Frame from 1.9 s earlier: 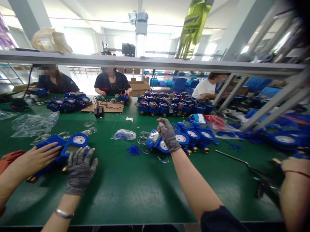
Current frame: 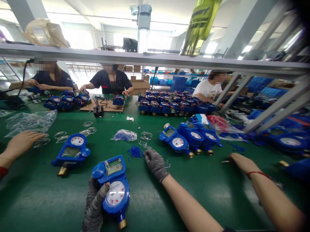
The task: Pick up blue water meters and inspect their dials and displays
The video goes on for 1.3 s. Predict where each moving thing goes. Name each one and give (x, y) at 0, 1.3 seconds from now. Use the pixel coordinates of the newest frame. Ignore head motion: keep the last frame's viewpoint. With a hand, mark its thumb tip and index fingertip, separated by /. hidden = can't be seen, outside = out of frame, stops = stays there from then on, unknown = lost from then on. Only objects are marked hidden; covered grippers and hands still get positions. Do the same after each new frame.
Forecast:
right hand: (147, 155)/(146, 153) (125, 183)/(127, 182)

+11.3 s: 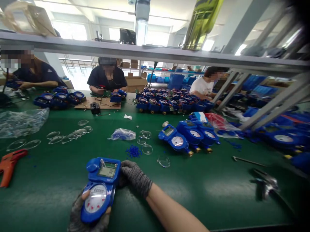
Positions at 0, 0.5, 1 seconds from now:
left hand: (108, 204)/(89, 192) (106, 206)/(85, 187) (86, 194)/(80, 181)
right hand: (120, 169)/(118, 167) (142, 156)/(142, 155) (141, 163)/(140, 163)

